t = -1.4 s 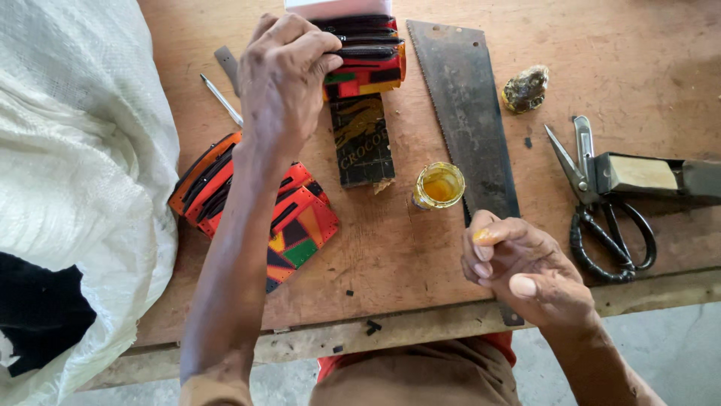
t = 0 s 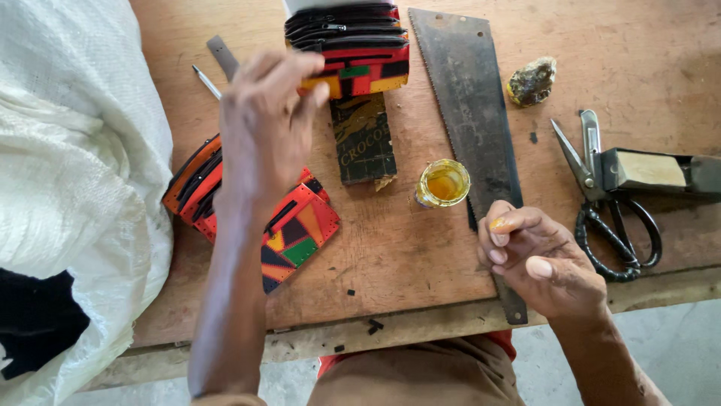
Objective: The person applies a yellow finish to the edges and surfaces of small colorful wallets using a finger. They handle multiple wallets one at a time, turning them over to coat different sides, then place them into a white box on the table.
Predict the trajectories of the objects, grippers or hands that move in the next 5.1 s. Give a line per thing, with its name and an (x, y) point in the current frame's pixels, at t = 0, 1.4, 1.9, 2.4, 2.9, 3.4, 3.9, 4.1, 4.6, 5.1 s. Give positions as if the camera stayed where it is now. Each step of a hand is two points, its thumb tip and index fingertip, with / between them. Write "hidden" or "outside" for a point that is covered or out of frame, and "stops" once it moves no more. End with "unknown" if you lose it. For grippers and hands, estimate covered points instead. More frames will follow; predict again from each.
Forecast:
red patchwork zip wallet: (291, 235) (333, 269) (341, 265) (369, 279) (401, 292) (396, 280) (392, 267) (390, 264) stops
left hand: (321, 88)/(319, 70) (354, 268)/(322, 218) (347, 262)/(330, 220) (373, 279)/(375, 226) (399, 290)/(401, 233) (390, 278)/(395, 222) (386, 269)/(387, 210) (387, 267)/(385, 206) (385, 260)/(379, 202) (380, 267)/(385, 205)
right hand: (543, 266)/(502, 234) (460, 258)/(455, 204) (455, 241)/(438, 201) (537, 254)/(590, 182) (451, 340)/(435, 252) (432, 355)/(401, 310) (449, 310)/(404, 297) (453, 307)/(405, 288) (428, 304)/(397, 293) (442, 275)/(412, 254)

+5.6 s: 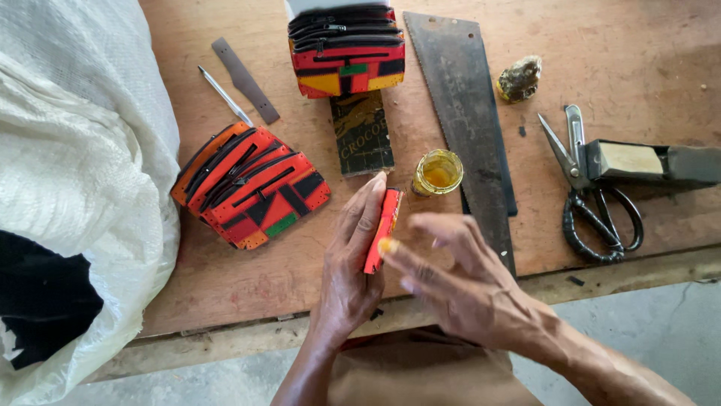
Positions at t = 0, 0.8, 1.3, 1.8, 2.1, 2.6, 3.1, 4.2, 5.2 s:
red patchwork zip wallet: (383, 231) (352, 229) (344, 227) (339, 225) (339, 226) (341, 221) (351, 260) (345, 282) (343, 270)
left hand: (378, 243)/(376, 182) (369, 239)/(384, 189) (360, 236)/(379, 187) (357, 234)/(373, 183) (358, 235)/(373, 181) (338, 247)/(365, 182) (350, 250)/(339, 230) (387, 268)/(394, 246) (382, 248)/(390, 232)
right hand: (410, 284)/(389, 250) (448, 238)/(421, 216) (437, 257)/(414, 216) (427, 271)/(400, 249) (436, 261)/(403, 228) (443, 249)/(438, 206) (447, 219)/(427, 184) (451, 327)/(416, 283) (463, 274)/(421, 256)

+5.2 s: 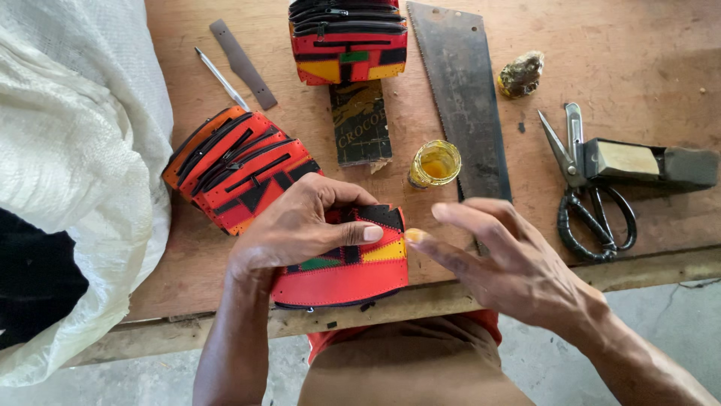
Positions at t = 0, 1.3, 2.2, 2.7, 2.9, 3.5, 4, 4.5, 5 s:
red patchwork zip wallet: (340, 258) (334, 250) (365, 218) (354, 217) (356, 223) (372, 216) (370, 220) (371, 221) (339, 237)
left hand: (381, 236)/(388, 222) (369, 224)/(375, 208) (372, 220)/(373, 196) (354, 230)/(360, 192) (352, 234)/(358, 202) (365, 240)/(368, 197) (368, 236)/(370, 200) (368, 236)/(369, 204) (341, 279)/(345, 247)
right hand: (461, 267)/(420, 245) (441, 307)/(414, 294) (452, 222)/(463, 175) (438, 211)/(436, 177) (469, 216)/(481, 187) (397, 296)/(389, 213) (410, 255)/(388, 209) (434, 223)/(419, 168) (458, 206)/(443, 163)

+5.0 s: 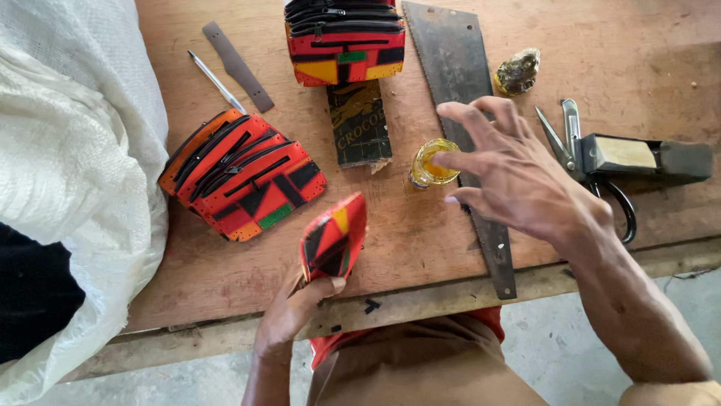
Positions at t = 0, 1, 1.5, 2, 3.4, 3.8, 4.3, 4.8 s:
red patchwork zip wallet: (333, 240) (358, 243) (373, 252) (362, 253) (360, 256) (353, 249) (344, 236) (340, 236)
left hand: (337, 282)/(341, 250) (344, 255)/(350, 215) (368, 258)/(376, 212) (359, 252)/(367, 234) (355, 257)/(370, 244) (352, 243)/(363, 223) (334, 239)/(334, 211) (330, 246)/(332, 224)
right hand: (450, 205)/(433, 163) (493, 260)/(492, 162) (448, 288)/(439, 171) (432, 296)/(409, 199) (402, 257)/(390, 192) (398, 305)/(367, 252) (460, 208)/(440, 162) (463, 198)/(447, 159)

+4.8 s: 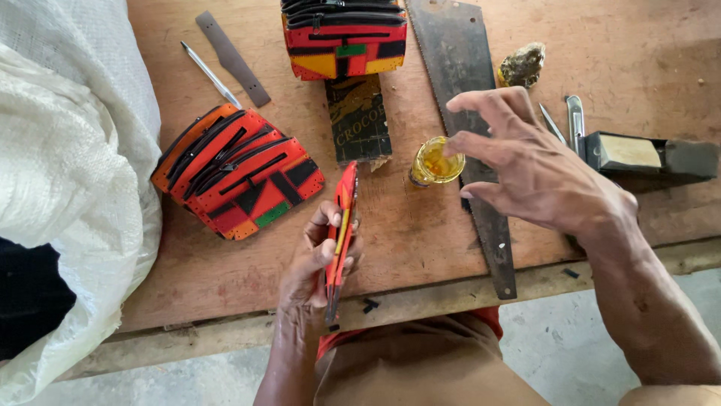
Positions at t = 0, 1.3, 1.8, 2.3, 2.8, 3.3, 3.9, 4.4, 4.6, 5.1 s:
red patchwork zip wallet: (341, 239) (363, 222) (356, 213) (355, 212) (357, 234) (361, 236) (370, 236) (366, 221) (368, 215) (372, 238)
left hand: (331, 249)/(333, 226) (362, 229)/(347, 210) (357, 218)/(340, 202) (357, 216)/(341, 202) (353, 241)/(342, 219) (355, 245)/(346, 225) (368, 240)/(355, 221) (366, 224)/(352, 209) (368, 221)/(353, 204) (374, 244)/(356, 218)
right hand: (469, 202)/(453, 161) (416, 314)/(381, 257) (414, 296)/(368, 277) (422, 295)/(369, 283) (466, 215)/(453, 169) (465, 205)/(452, 160) (425, 323)/(389, 230) (417, 294)/(395, 283) (412, 305)/(383, 277) (426, 292)/(406, 258)

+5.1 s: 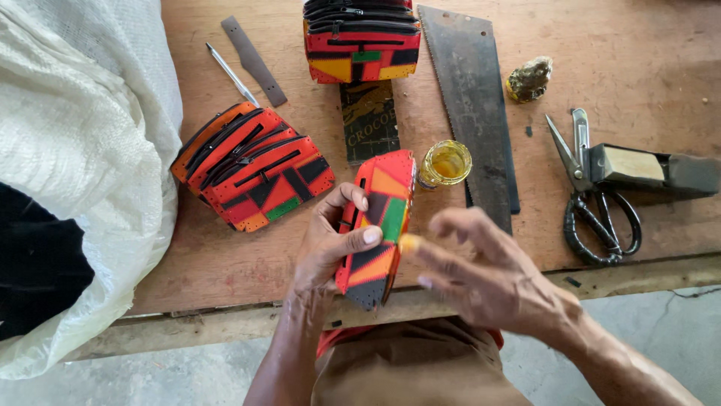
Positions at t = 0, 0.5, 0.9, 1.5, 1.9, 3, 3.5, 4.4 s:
red patchwork zip wallet: (375, 229) (366, 242) (365, 239) (366, 236) (360, 227) (352, 217) (351, 208) (346, 200)
left hand: (377, 234)/(361, 209) (376, 253)/(355, 229) (378, 249)/(356, 224) (379, 243)/(361, 215) (373, 235)/(356, 207) (366, 219)/(346, 196) (367, 210)/(346, 186) (358, 201)/(339, 183)
right hand: (424, 284)/(407, 247) (449, 229)/(432, 180) (454, 234)/(426, 220) (457, 227)/(427, 193) (448, 265)/(409, 243) (438, 282)/(401, 250) (441, 255)/(396, 217) (458, 210)/(450, 164)

